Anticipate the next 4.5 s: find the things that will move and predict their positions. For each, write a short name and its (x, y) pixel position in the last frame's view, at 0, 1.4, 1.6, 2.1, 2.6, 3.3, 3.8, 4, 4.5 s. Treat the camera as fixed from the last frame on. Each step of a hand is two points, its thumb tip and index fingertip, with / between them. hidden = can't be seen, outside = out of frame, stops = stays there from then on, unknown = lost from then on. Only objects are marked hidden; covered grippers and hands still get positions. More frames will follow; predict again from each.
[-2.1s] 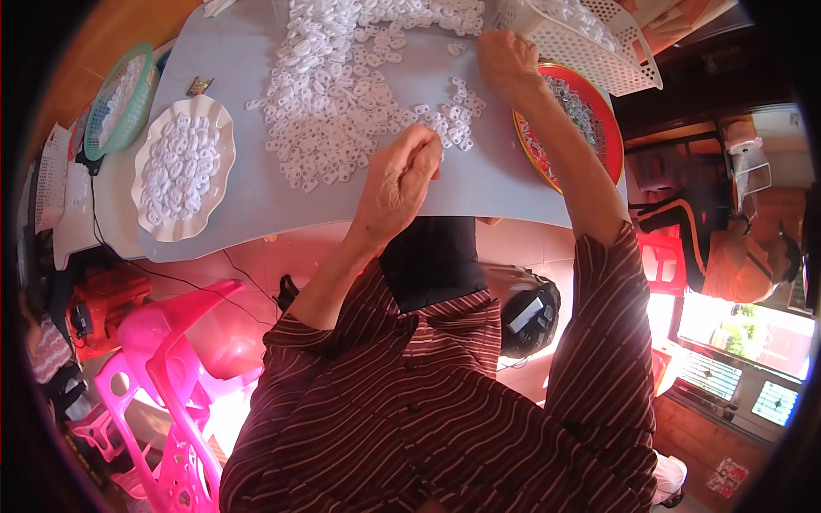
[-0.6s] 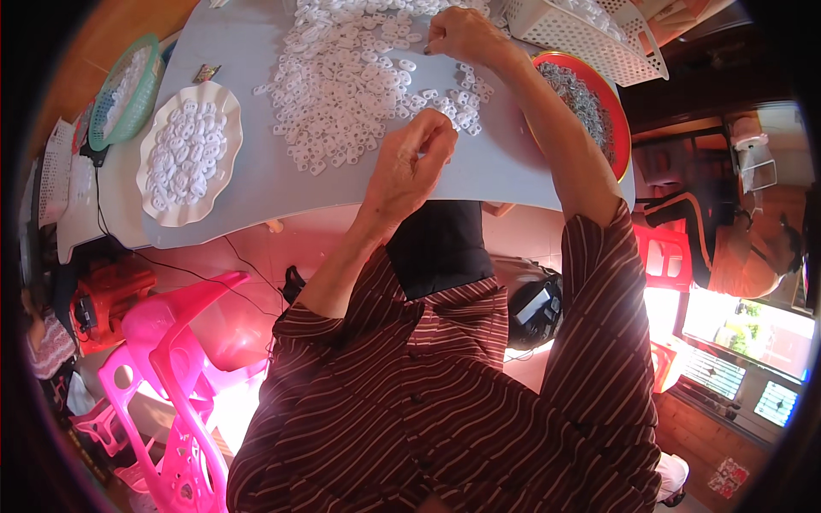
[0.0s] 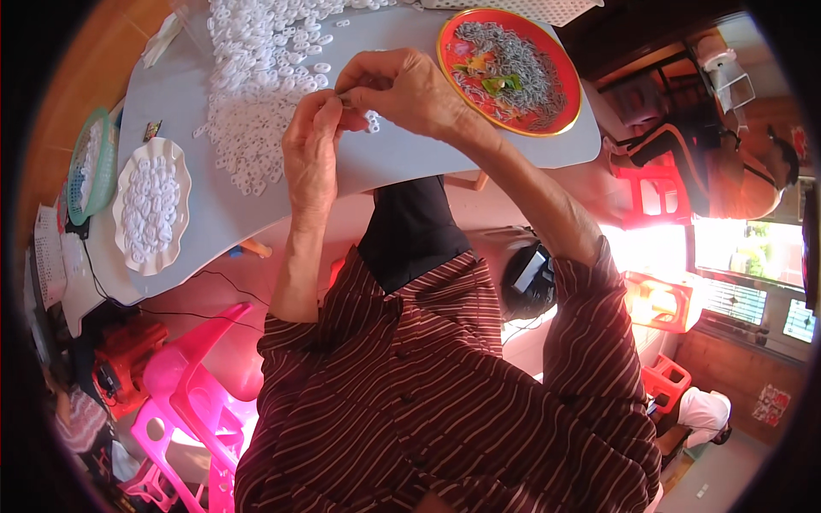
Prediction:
small white plastic base piece: (343, 100) (359, 122) (363, 121) (368, 120) (373, 118) (373, 122) (375, 120) stops
left hand: (334, 101)/(342, 100) (350, 125)/(353, 123) (368, 117)/(371, 116) (364, 113)/(369, 115) (365, 118)/(369, 122) (367, 121)/(368, 123) (368, 119)/(369, 119) (360, 117)/(366, 119) (372, 119)/(374, 124)
right hand: (356, 96)/(346, 90) (461, 41)/(466, 40) (477, 36)/(481, 34) (416, 77)/(407, 77) (486, 40)/(480, 30) (461, 46)/(464, 43) (451, 50)/(455, 50) (411, 82)/(402, 82) (388, 97)/(383, 91)

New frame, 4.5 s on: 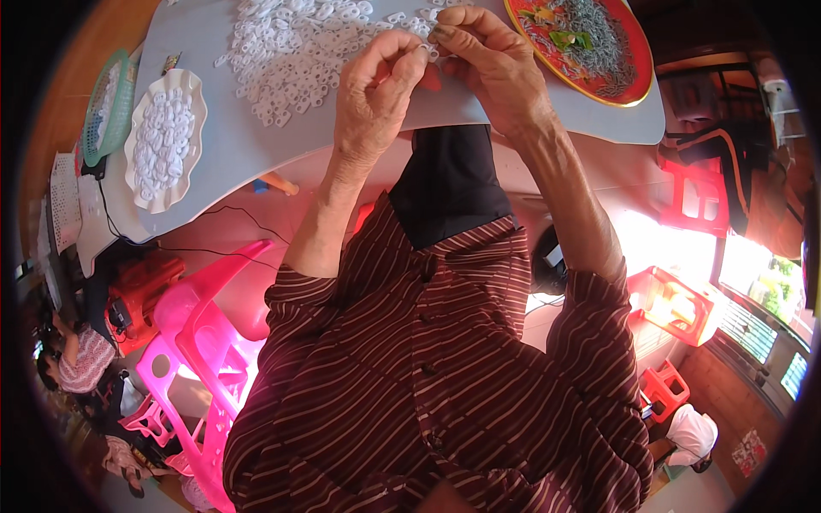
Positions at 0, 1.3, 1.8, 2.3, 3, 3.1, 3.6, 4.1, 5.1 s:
small white plastic base piece: (431, 51) (433, 57) (429, 54) (426, 44) (438, 46) (434, 49) (440, 37) stops
small metal spring: (435, 33) (435, 51) (429, 49) (426, 40) hidden hidden hidden hidden hidden
white oval plastic cover: hidden hidden hidden hidden outside outside (434, 31) (440, 22) (433, 27)
left hand: (423, 52)/(424, 58) (433, 62)/(432, 62) (428, 60)/(426, 60) (424, 57)/(424, 57) outside outside (421, 21)/(431, 29) (420, 28)/(427, 23) (421, 23)/(425, 10)
right hand: (443, 30)/(439, 24) (444, 43)/(437, 51) (439, 43)/(433, 49) (431, 39)/(431, 52) (450, 41)/(443, 49) (447, 43)/(440, 50) (457, 35)/(437, 31) (457, 41)/(455, 17) (448, 46)/(449, 32)

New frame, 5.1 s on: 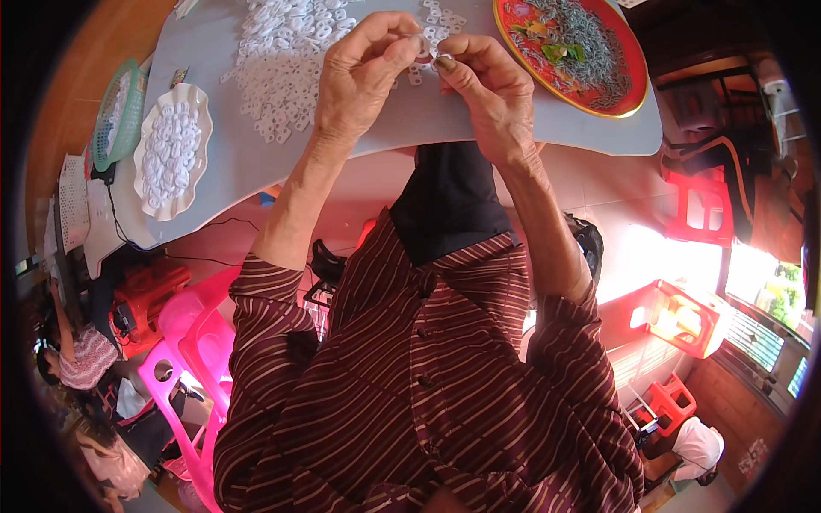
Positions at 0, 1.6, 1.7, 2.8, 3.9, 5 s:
white oval plastic cover: (427, 45) (434, 50) (433, 50) (431, 54) (435, 71) hidden
left hand: (415, 42)/(420, 29) (422, 43)/(424, 36) (422, 43)/(424, 36) (419, 50)/(419, 57) (421, 65)/(418, 69) (395, 54)/(408, 77)
right hand: (442, 64)/(443, 50) (438, 71)/(445, 45) (439, 71)/(445, 44) (434, 72)/(438, 46) (416, 83)/(431, 65) outside

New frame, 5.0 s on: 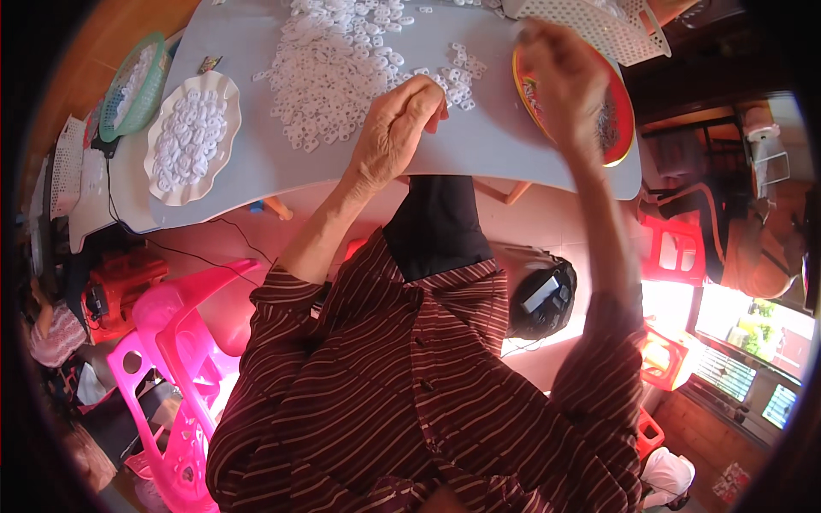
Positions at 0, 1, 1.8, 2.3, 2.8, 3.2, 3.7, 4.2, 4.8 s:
small white plastic base piece: hidden hidden (443, 80) (440, 76) (445, 101) (446, 103) (447, 104) (447, 105) hidden
left hand: (434, 89)/(438, 110) (422, 97)/(431, 130) (435, 84)/(433, 80) (436, 87)/(438, 84) (439, 100)/(442, 98) stops
right hand: (532, 41)/(526, 32) (446, 26)/(447, 26) (465, 68)/(451, 76) (454, 81)/(444, 77) (555, 68)/(554, 65) (552, 81)/(547, 73) (547, 79)/(545, 75) (552, 76)/(550, 75) (495, 78)/(489, 76)

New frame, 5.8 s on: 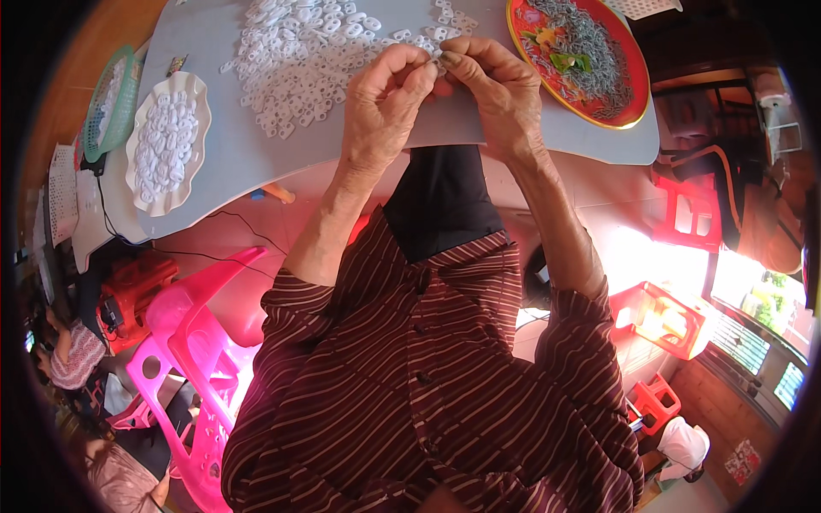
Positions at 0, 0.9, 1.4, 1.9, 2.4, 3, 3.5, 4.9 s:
small white plastic base piece: (436, 62) (445, 65) (443, 69) (439, 62) (445, 64) (454, 53) (447, 59) (436, 56)
white oval plastic cover: hidden hidden hidden hidden (375, 18) (439, 39) (441, 56) (438, 51)
left hand: (434, 68)/(433, 70) (439, 75)/(440, 74) (438, 79)/(438, 79) (428, 64)/(431, 60) (370, 22)/(379, 12) (422, 61)/(426, 48) (436, 63)/(434, 48) (430, 46)/(422, 61)
right hand: (449, 59)/(444, 49) (455, 57)/(444, 66) (454, 53)/(447, 67) (451, 60)/(444, 63) (453, 59)/(450, 65) (474, 47)/(463, 46) (471, 51)/(460, 49) (447, 66)/(444, 43)

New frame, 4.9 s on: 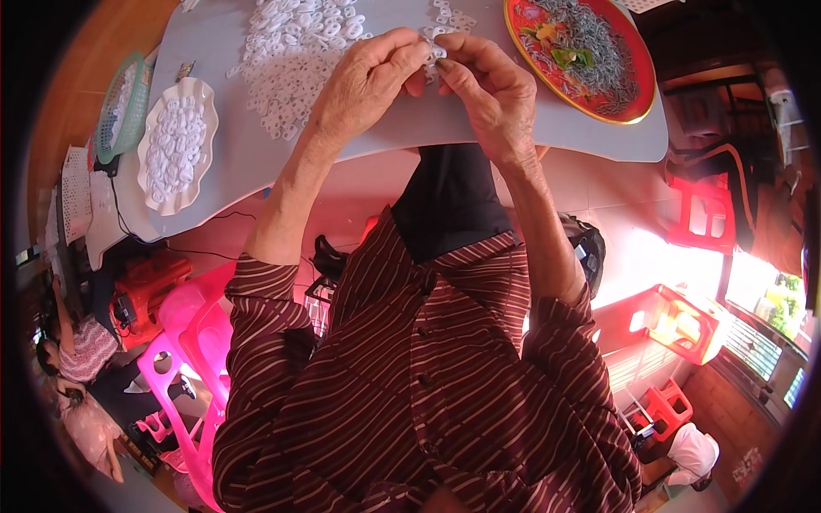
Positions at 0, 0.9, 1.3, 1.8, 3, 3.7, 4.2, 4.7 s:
white oval plastic cover: (435, 51) (436, 63) (439, 68) (440, 64) hidden hidden hidden hidden
small white plastic base piece: hidden hidden hidden hidden hidden (394, 39) (393, 40) (406, 64)
left hand: (426, 46)/(421, 62) (426, 55)/(423, 65) (422, 61)/(421, 65) (425, 53)/(427, 57) (391, 61)/(407, 73) (369, 47)/(394, 53) (380, 44)/(392, 47) (401, 73)/(407, 76)
right hand: (445, 65)/(442, 43) (426, 79)/(434, 54) (434, 82)/(440, 64) (434, 74)/(434, 56) outside (407, 35)/(392, 21) (412, 38)/(399, 29) (394, 5)/(385, 2)

